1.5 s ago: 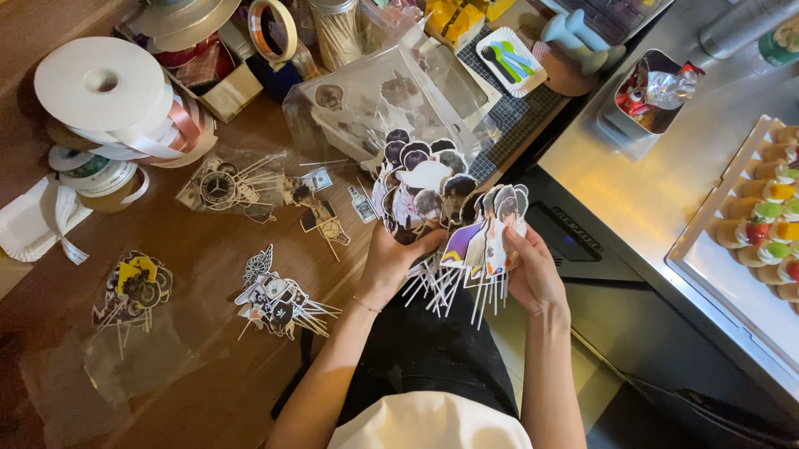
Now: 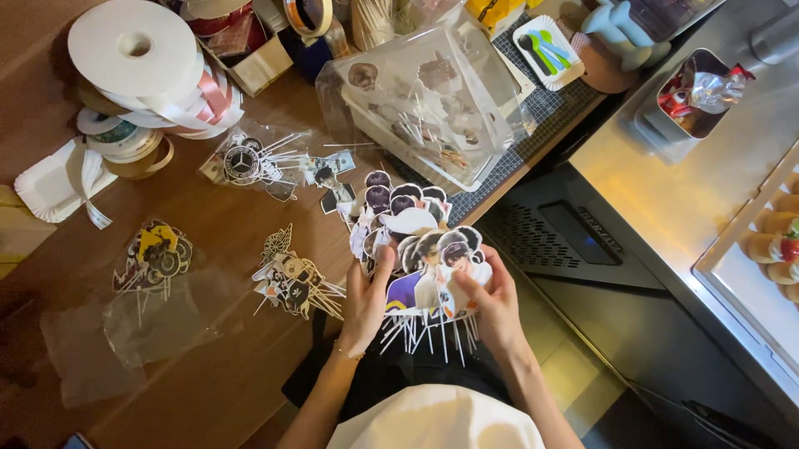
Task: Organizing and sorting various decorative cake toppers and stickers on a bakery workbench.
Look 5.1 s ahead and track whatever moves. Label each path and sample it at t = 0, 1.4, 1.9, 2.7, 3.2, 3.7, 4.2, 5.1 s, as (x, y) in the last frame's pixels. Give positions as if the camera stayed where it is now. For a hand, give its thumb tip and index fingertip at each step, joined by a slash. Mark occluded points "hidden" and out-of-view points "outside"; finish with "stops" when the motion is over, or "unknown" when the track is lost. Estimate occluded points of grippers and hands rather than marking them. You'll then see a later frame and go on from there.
bunch of character cake toppers: (418, 256) (411, 269) (404, 259) (477, 230) (487, 218) (462, 216) (440, 226) (429, 233)
left hand: (384, 253)/(391, 242) (400, 260)/(385, 236) (387, 255)/(377, 238) (472, 246)/(462, 217) (462, 227)/(481, 225) (464, 229)/(449, 198) (441, 240)/(430, 216) (429, 250)/(412, 222)
right hand: (458, 276)/(464, 250) (447, 278)/(436, 258) (464, 268)/(448, 255) (523, 245)/(514, 227) (541, 232)/(533, 216) (516, 229)/(508, 205) (486, 237)/(481, 214) (479, 246)/(467, 230)

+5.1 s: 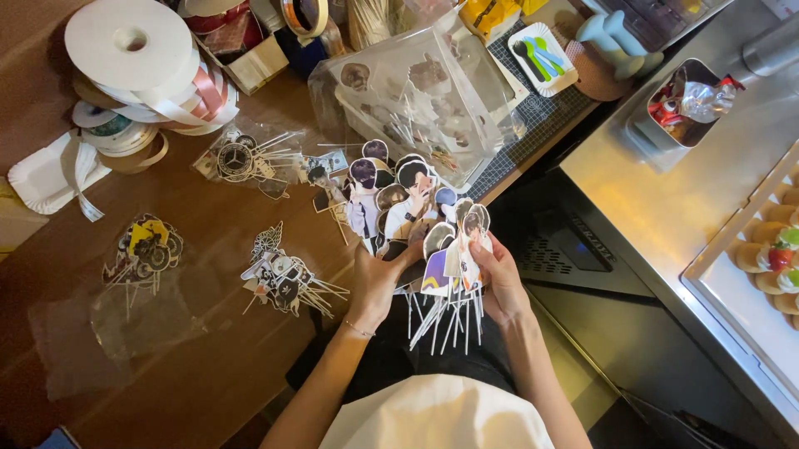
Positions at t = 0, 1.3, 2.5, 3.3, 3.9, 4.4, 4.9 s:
left hand: (424, 248)/(408, 220) (392, 234)/(381, 216) (415, 250)/(401, 226) (403, 245)/(396, 232) (422, 260)/(413, 243) (420, 254)/(417, 235) (401, 232)/(401, 219)
right hand: (475, 245)/(463, 229) (525, 229)/(505, 221) (467, 248)/(462, 224) (458, 252)/(456, 226) (481, 248)/(475, 229) (491, 252)/(483, 241) (517, 243)/(503, 235)

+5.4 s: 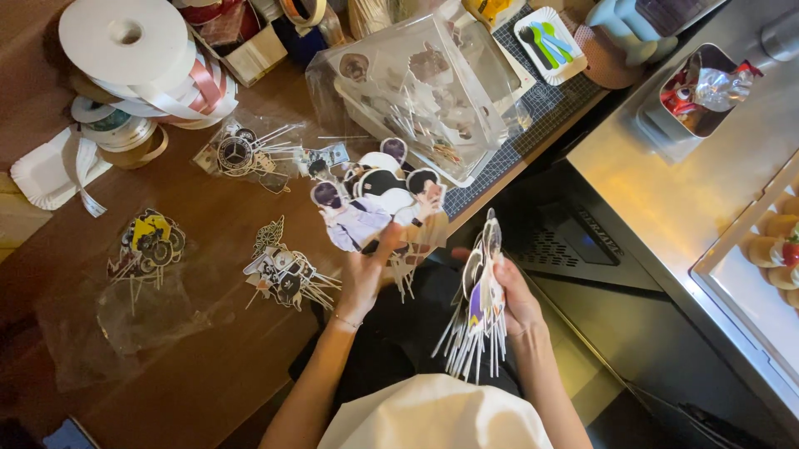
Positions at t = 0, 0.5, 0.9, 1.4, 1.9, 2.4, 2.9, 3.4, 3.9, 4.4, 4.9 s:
bunch of character cake toppers: (431, 239) (434, 243) (439, 250) (449, 251) (450, 259) (446, 261) (440, 262) (443, 262) stops
black jagged-edged cake topper: hidden hidden hidden hidden hidden (408, 215) (401, 216) (362, 228) (255, 210) (284, 217) (284, 217)
left hand: (392, 230)/(396, 218) (401, 251)/(412, 246) (416, 262)/(412, 239) (398, 253)/(414, 246) (416, 253)/(413, 236) (397, 230)/(391, 220) (391, 247)/(387, 220) (340, 229)/(336, 221) (238, 211)/(233, 210) (320, 217)/(319, 205) (394, 249)/(424, 242)
right hand: (496, 266)/(467, 252) (495, 249)/(483, 241) (488, 244)/(475, 234) (480, 244)/(468, 234) (466, 256)/(458, 236) (463, 262)/(457, 233) (455, 264)/(452, 231) (457, 259)/(453, 233) (465, 255)/(459, 233) (468, 258)/(461, 234) (471, 265)/(468, 239)

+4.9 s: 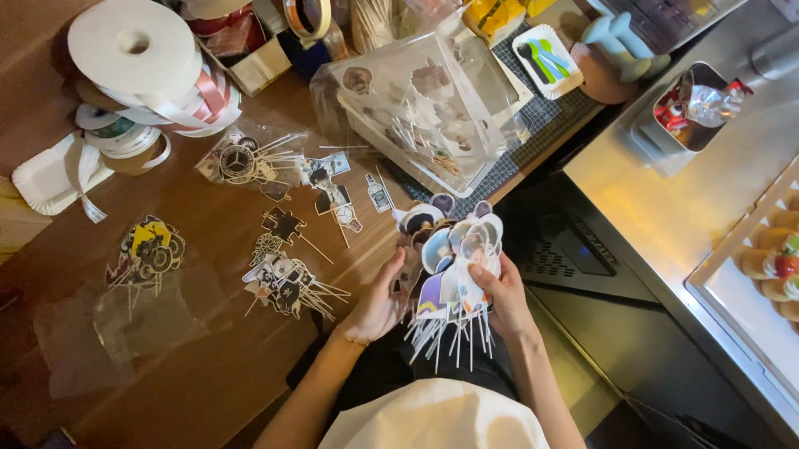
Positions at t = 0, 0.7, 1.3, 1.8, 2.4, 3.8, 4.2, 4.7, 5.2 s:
bunch of character cake toppers: (449, 264) (449, 252) (449, 244) (453, 250) (442, 253) (465, 254) (460, 260) (455, 260) (470, 269)
left hand: (398, 250)/(427, 245) (421, 244)/(412, 220) (428, 250)/(421, 231) (427, 249)/(427, 227) (428, 246)/(419, 227) (401, 240)/(414, 257) (418, 247)/(419, 255) (429, 247)/(423, 230) (425, 250)/(430, 261)
right hand: (473, 269)/(470, 243) (506, 264)/(492, 247) (503, 261)/(489, 247) (496, 259)/(483, 244) (485, 269)/(478, 251) (496, 258)/(484, 244) (489, 267)/(484, 249) stops

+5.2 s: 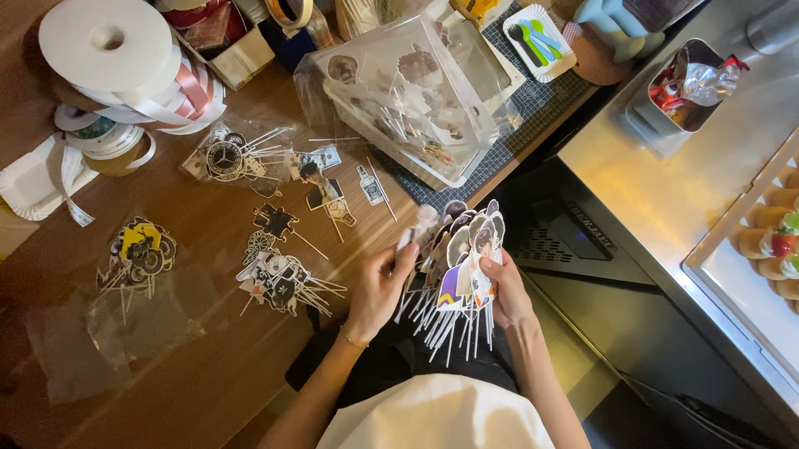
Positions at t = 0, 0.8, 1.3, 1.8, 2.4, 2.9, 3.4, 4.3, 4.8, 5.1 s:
bunch of character cake toppers: (458, 264) (444, 254) (439, 231) (397, 222) (359, 234) (350, 229) (246, 327) (345, 265) (349, 265) (341, 272)
clear plastic bag: (144, 321) (144, 321) (144, 321) (144, 321) (144, 321) (130, 328) (163, 268) (226, 204) (242, 207) (244, 187)
pile of black-and-white cake toppers: (277, 277) (277, 277) (277, 277) (269, 279) (258, 268) (238, 258) stops
left hand: (411, 249)/(417, 260) (399, 257)/(413, 259) (391, 252)/(399, 233) (280, 285)/(230, 301) (282, 272)/(230, 282) (185, 296)/(142, 312) (180, 314)/(162, 287) (291, 278)/(298, 229) (299, 283)/(309, 234) (294, 278)/(294, 249)
right hand: (482, 260)/(473, 245) (450, 265)/(457, 236) (445, 232)/(448, 211) (395, 223)/(406, 197) (362, 244)/(366, 218) (347, 235)/(353, 212) (245, 332)/(238, 289) (342, 272)/(339, 224) (347, 277)/(341, 230) (345, 286)/(336, 244)

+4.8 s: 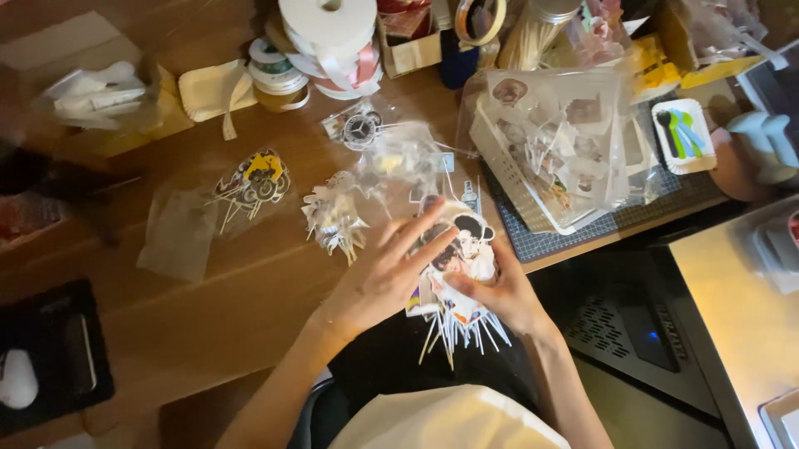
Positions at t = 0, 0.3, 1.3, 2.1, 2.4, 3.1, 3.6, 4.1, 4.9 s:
bunch of character cake toppers: (454, 272) (443, 275) (445, 285) (460, 282) (462, 280) (445, 285) (446, 242) (463, 266) (467, 277)
clear plastic bag: (399, 185) (416, 170) (443, 236) (463, 235) (459, 247) (459, 269) (449, 258) (452, 293) (453, 298)
left hand: (412, 269)/(452, 231) (418, 263)/(443, 239) (441, 306)/(436, 269) (416, 293)/(398, 278) (439, 306)/(450, 295) (415, 278)/(435, 268) (474, 299)/(456, 241) (431, 260)/(458, 253) (453, 263)/(477, 251)
right hand: (451, 282)/(456, 239) (445, 289)/(446, 248) (455, 296)/(467, 256) (485, 303)/(504, 272) (480, 290)/(489, 272) (477, 291)/(506, 235) (482, 249)/(462, 237) (535, 214)/(516, 117) (474, 231)/(482, 150)

